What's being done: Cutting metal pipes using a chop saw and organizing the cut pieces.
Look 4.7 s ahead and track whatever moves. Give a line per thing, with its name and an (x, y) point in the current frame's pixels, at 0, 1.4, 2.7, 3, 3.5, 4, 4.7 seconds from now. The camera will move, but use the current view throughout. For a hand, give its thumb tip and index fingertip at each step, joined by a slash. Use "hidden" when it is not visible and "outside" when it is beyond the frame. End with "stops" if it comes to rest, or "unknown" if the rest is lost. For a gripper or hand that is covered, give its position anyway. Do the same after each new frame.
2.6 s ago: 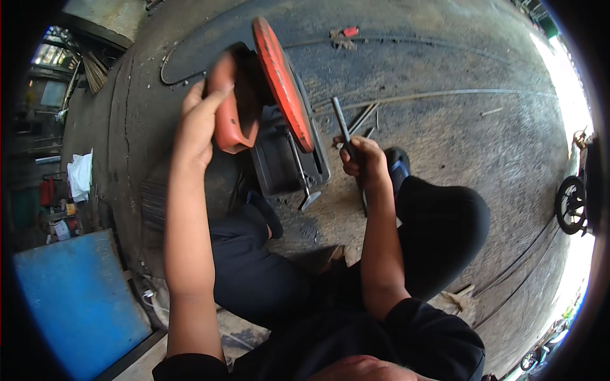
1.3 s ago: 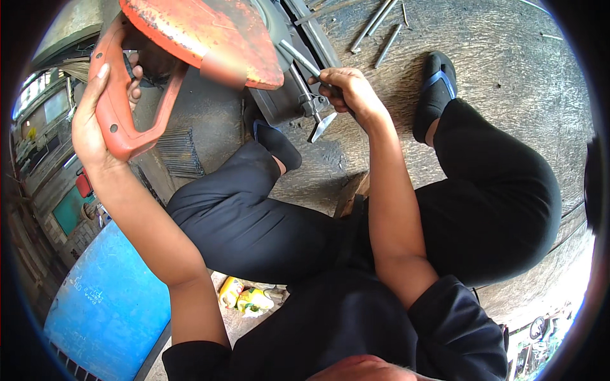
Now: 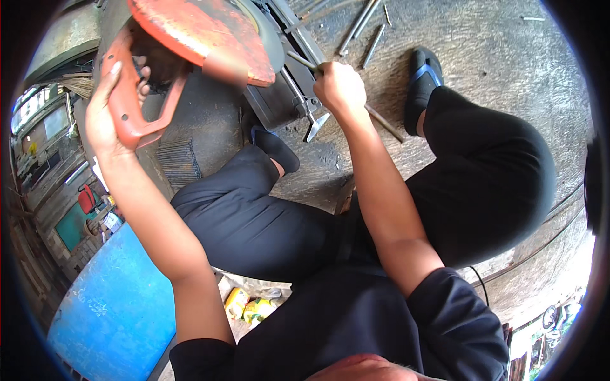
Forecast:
long gray metal rod: (345, 93) (254, 14) (112, 74) (127, 83) (296, 35) (345, 84) (331, 86)
orange chop saw head with handle: (186, 50) (88, 113) (88, 113) (88, 113) (100, 107) (170, 46) (188, 30)
left hand: (121, 64)/(131, 55) (177, 76)/(131, 52) (62, 83)/(94, 66) (58, 78)/(109, 56) (116, 44)/(110, 43) (140, 56)/(150, 51) (131, 63)/(142, 51)
right hand: (322, 73)/(323, 73) outside (130, 81)/(148, 49) (134, 83)/(160, 55) (283, 10)/(272, 16) (340, 69)/(334, 75) (321, 77)/(318, 90)

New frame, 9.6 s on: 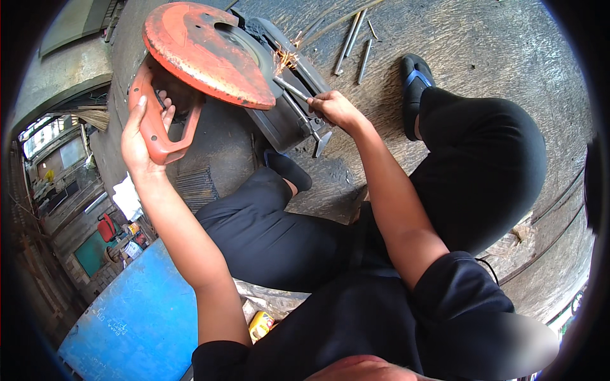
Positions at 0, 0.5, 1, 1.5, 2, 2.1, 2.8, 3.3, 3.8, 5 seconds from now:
long gray metal rod: (326, 109) (326, 109) (327, 106) (327, 108) (325, 108) (325, 108) (310, 38) (304, 44) stops
right hand: (308, 100)/(312, 113) (309, 102)/(313, 110) (312, 94)/(312, 110) (307, 98)/(311, 112) (306, 101)/(314, 110) (307, 100)/(314, 109) (307, 46)/(309, 38) (299, 48)/(302, 42) stops

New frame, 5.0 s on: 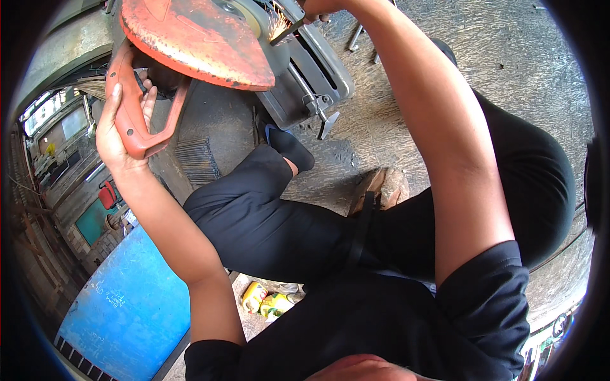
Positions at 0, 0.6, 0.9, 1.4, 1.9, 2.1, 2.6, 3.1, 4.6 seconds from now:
long gray metal rod: (315, 13) (317, 14) (317, 15) (310, 15) (310, 12) (309, 12) (315, 14) (320, 17) (116, 127)
orange chop saw head with handle: (178, 51) (179, 52) (179, 52) (177, 54) (178, 53) (178, 53) (178, 52) (177, 51) (85, 154)
right hand: (309, 17)/(312, 15) (313, 20)/(310, 11) (314, 20)/(311, 12) (307, 19)/(313, 15) (302, 18)/(308, 11) (299, 16)/(305, 9) (302, 22)/(316, 19) (312, 23)/(318, 20) (114, 120)/(150, 113)

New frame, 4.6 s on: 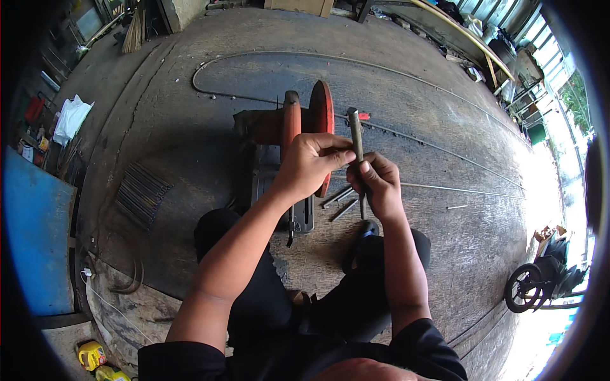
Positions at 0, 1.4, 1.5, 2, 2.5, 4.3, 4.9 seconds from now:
long gray metal rod: (359, 162) (342, 168) (341, 168) (351, 161) (371, 182) (339, 194) (337, 193)
left hand: (352, 154)/(355, 147) (346, 150)/(342, 147) (346, 150)/(341, 147) (343, 145)/(338, 140) (309, 126)/(294, 124) (283, 118)/(274, 116) unknown
right hand: (363, 161)/(355, 169) (353, 152)/(335, 169) (352, 152)/(334, 168) (360, 140)/(345, 156) (364, 174)/(364, 186) (330, 192)/(338, 202) (327, 192)/(334, 201)

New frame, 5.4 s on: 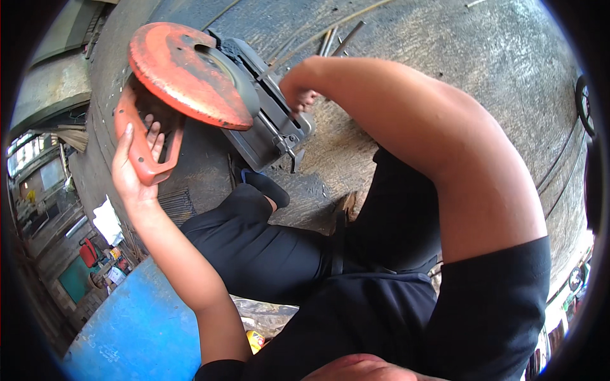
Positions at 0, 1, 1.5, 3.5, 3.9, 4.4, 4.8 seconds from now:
long gray metal rod: (322, 69) (185, 126) (151, 140) (130, 111) (133, 110) (106, 146) (96, 175)
orange chop saw head with handle: (175, 90) (163, 90) stops
left hand: (129, 126)/(138, 116) (151, 116)/(165, 98) (123, 139)/(136, 119) (104, 157)/(114, 127) (104, 158)/(115, 122) (88, 202)/(106, 184) (83, 235)/(93, 207)
right hand: (296, 110)/(304, 108) (172, 109)/(183, 117) (134, 111)/(139, 132) (99, 152)/(110, 133) (96, 159)/(114, 140) (91, 157)/(113, 134) (89, 181)/(105, 153)

